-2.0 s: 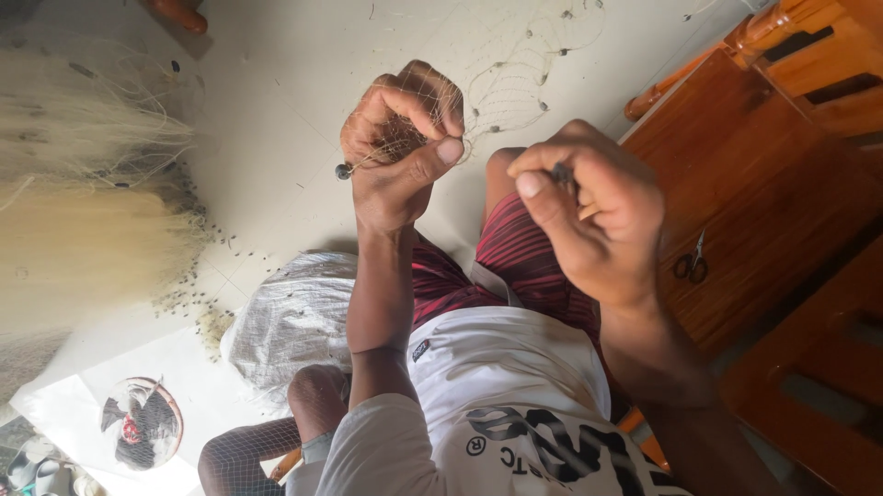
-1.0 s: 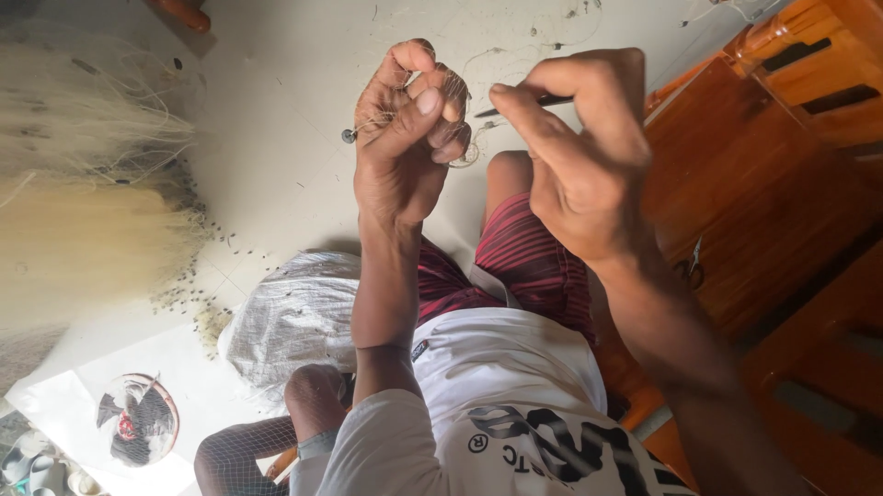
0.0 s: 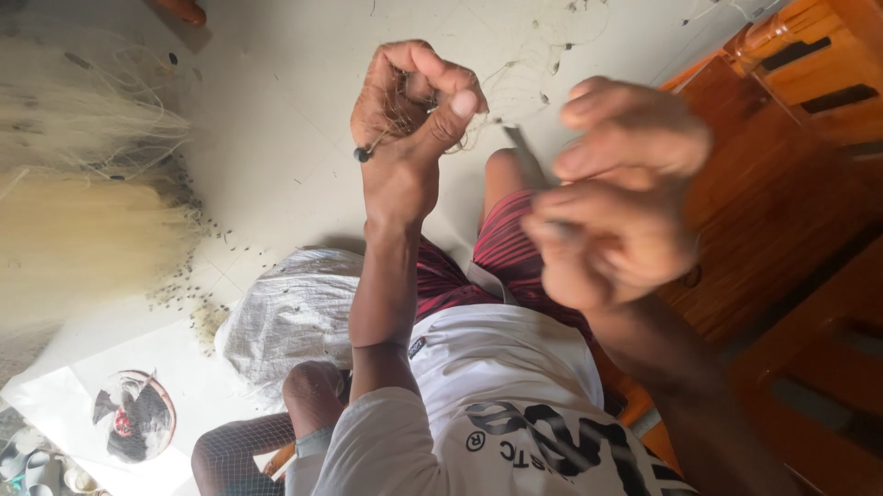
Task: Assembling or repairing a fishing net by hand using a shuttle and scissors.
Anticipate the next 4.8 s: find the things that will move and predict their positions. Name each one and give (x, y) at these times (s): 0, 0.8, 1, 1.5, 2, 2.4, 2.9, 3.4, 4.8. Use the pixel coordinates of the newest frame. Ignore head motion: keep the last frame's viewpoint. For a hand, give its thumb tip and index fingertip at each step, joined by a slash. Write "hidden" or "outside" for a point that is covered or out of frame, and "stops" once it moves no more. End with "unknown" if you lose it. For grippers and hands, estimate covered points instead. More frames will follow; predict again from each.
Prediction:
dark netting shuttle: (535, 176) (528, 147) (527, 141) (524, 126) (510, 99) (490, 120) (483, 124) (545, 246) (499, 232)
fine fishing net with sinkers: (411, 110) (414, 114) (411, 109) (394, 113) (393, 121) (394, 123) (394, 121) (400, 126) (431, 145)
left hand: (470, 102)/(438, 72) (446, 109)/(426, 88) (441, 105)/(419, 89) (428, 111)/(405, 92) (430, 120)/(411, 103) (434, 123)/(415, 102) (439, 123)/(417, 100) (452, 119)/(427, 103) (493, 170)/(480, 150)
right hand: (543, 181)/(542, 191) (559, 139)/(549, 153) (531, 149)/(522, 142) (485, 130)/(475, 144) (485, 109)/(470, 113) (479, 117)/(474, 120) (487, 122)/(493, 115) (535, 248)/(559, 252) (472, 214)/(463, 213)

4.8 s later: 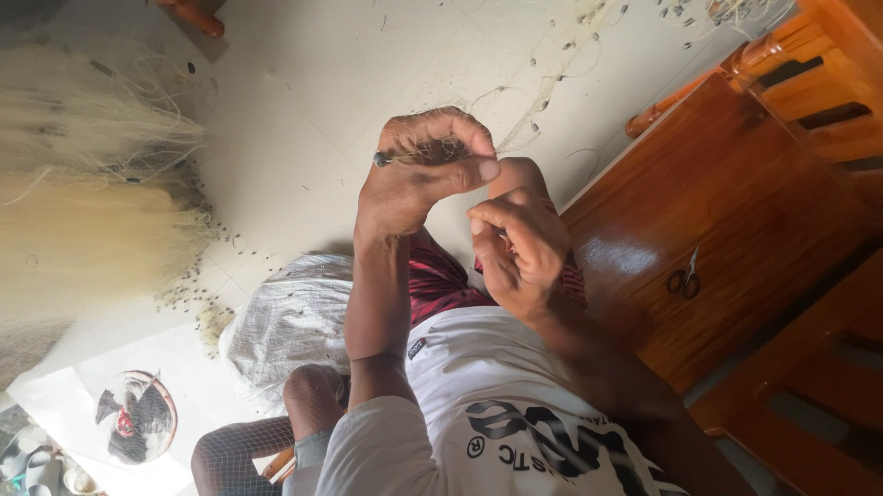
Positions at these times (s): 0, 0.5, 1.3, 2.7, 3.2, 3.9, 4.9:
dark netting shuttle: (502, 234) (557, 190) (504, 201) (445, 108) (542, 149) (468, 218) (564, 178)
fine fishing net with sinkers: (436, 147) (389, 141) (403, 181) hidden (421, 162) (442, 149) (433, 146)
left hand: (497, 173)/(485, 153) (401, 136)/(403, 133) (435, 183)/(430, 172) (462, 170)/(468, 164) (449, 149)/(443, 179) (498, 155)/(468, 168) (470, 164)/(428, 168)
right hand: (475, 216)/(467, 215) (533, 203)/(529, 151) (499, 204)/(499, 181) (420, 184)/(399, 193) (518, 145)/(507, 155) (487, 206)/(461, 213) (524, 199)/(525, 188)

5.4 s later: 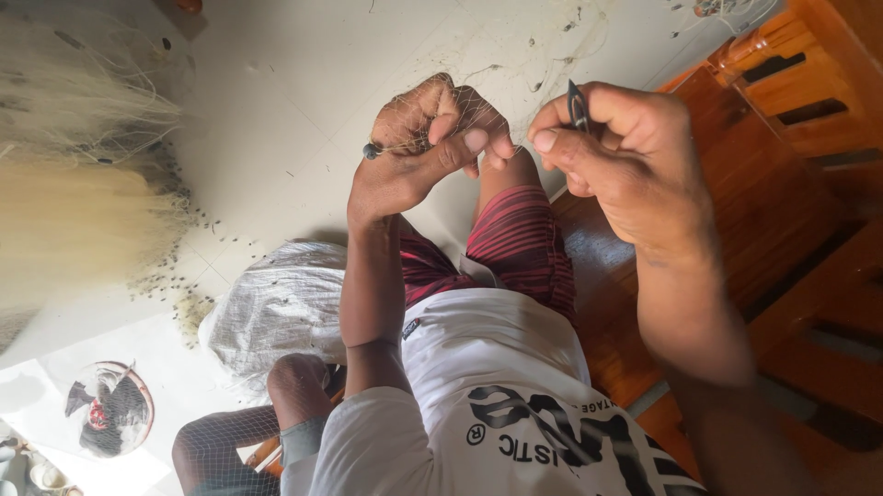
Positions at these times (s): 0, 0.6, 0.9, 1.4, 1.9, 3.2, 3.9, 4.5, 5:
dark netting shuttle: (578, 113) (583, 105) (582, 105) (604, 164) (373, 301) (521, 170) (539, 181) (539, 138) (536, 139)
left hand: (485, 141)/(438, 145) (499, 172)/(430, 155) (501, 174)/(429, 157) (477, 153)/(414, 147) (483, 177)/(436, 152) (489, 156)/(427, 175) (482, 139)/(425, 152) (481, 166)/(413, 147) (479, 167)/(411, 146)
right hand: (542, 146)/(540, 141) (552, 141)/(547, 138) (551, 139)/(548, 143) (568, 183)/(573, 142) (373, 275)/(364, 272) (528, 177)/(521, 161) (544, 159)/(538, 170) (534, 137)/(518, 129) (527, 137)/(513, 134)

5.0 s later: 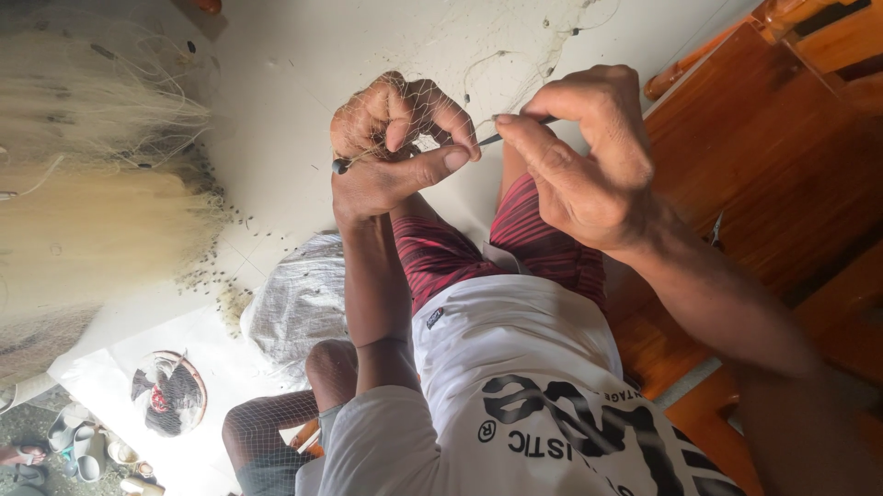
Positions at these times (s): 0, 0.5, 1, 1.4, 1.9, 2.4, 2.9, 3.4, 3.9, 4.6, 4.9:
dark netting shuttle: (521, 127) (475, 170) (601, 188) (542, 141) (553, 140) (576, 135) (607, 140) (624, 90) (528, 97) (447, 217) (419, 257)
fine fishing net with sinkers: (400, 118) (418, 115) (405, 116) (410, 121) (411, 123) (414, 120) (411, 124) (392, 122) (390, 129) (409, 122) (417, 131)
left hand: (466, 159)/(389, 144) (481, 153)/(413, 139) (452, 151)/(401, 138) (469, 154)/(398, 142) (478, 161)/(404, 147) (487, 159)/(408, 147) (473, 147)/(406, 153) (431, 136)/(385, 160) (436, 144)/(383, 159) (456, 143)/(400, 154) (476, 194)/(414, 162)
right hand: (514, 125)/(495, 123) (482, 159)/(472, 157) (593, 196)/(600, 168) (510, 166)/(514, 146) (509, 179)/(518, 134) (528, 179)/(539, 134) (538, 180)/(555, 136) (613, 81)/(593, 77) (527, 69)/(526, 90) (452, 238)/(447, 273) (412, 329)/(394, 331)

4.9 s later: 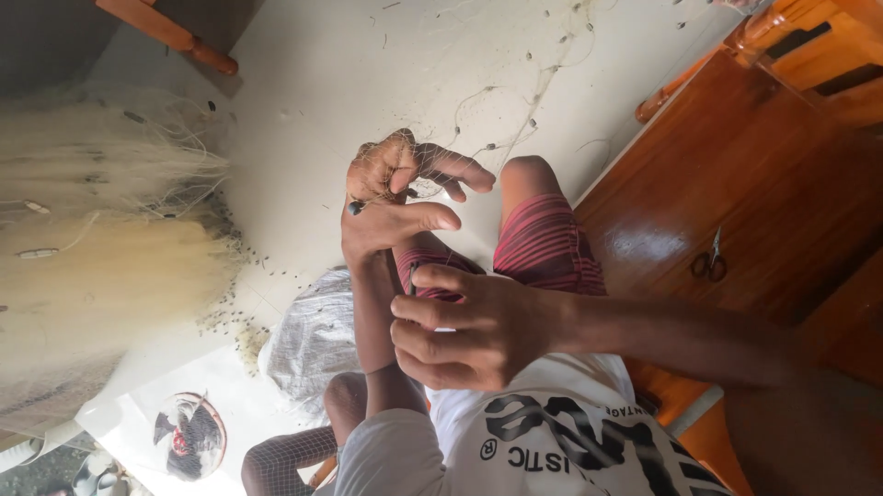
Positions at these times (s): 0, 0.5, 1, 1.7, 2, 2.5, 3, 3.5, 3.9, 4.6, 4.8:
dark netting shuttle: (413, 280) (452, 228) (497, 168) (619, 175) (642, 209) (547, 151) (552, 179) (549, 196) (546, 209) (539, 214) (557, 188)
fine fishing net with sinkers: (406, 168) (393, 165) (390, 167) (386, 168) (374, 169) (388, 172) (397, 169) (402, 176) (394, 186) (384, 195) (370, 173)
left hand: (460, 221)/(405, 195) (461, 180)/(392, 195) (459, 181)/(390, 203) (431, 170)/(382, 195) (421, 174)/(369, 204) (437, 175)/(385, 209) (449, 176)/(393, 209) (453, 185)/(389, 220) (462, 188)/(400, 229) (445, 199)/(391, 236) (408, 171)/(383, 217)
right hand: (408, 346)/(392, 349) (506, 211)/(503, 209) (496, 172)/(491, 155) (610, 181)/(612, 157) (629, 215)/(651, 182) (500, 167)/(503, 144) (498, 188)/(516, 152) (492, 203)/(514, 171) (492, 206)/(510, 186) (484, 214)/(500, 196) (519, 202)/(529, 156)

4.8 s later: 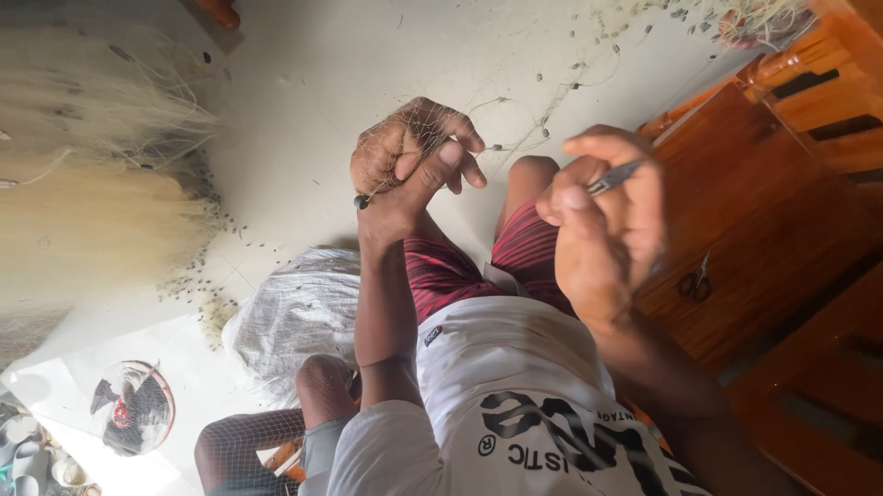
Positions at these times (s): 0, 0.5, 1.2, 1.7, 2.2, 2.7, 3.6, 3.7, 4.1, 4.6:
dark netting shuttle: (611, 179) (585, 209) (544, 256) (534, 261) (369, 308) (505, 154) (587, 171) (565, 183) (583, 227) (476, 156)
fine fishing net with sinkers: (417, 141) (415, 140) (430, 152) (433, 151) (428, 143) (403, 129) (409, 126) (407, 130) (397, 120) (374, 139)
left hand: (458, 144)/(422, 189) (475, 170)/(406, 170) (494, 179)/(422, 192) (499, 190)/(425, 192) (485, 171)/(406, 179) (432, 148)/(378, 162) (452, 146)/(391, 162) (445, 148)/(387, 161) (439, 135)/(383, 152) (416, 154)/(359, 171)
right hand: (570, 189)/(585, 144) (573, 223)/(547, 194) (543, 270)/(510, 239) (539, 273)/(501, 242) (392, 291)/(361, 275) (512, 151)/(506, 141) (578, 193)/(581, 182) (551, 173)/(545, 172) (583, 233)/(572, 227) (484, 133)/(471, 145)

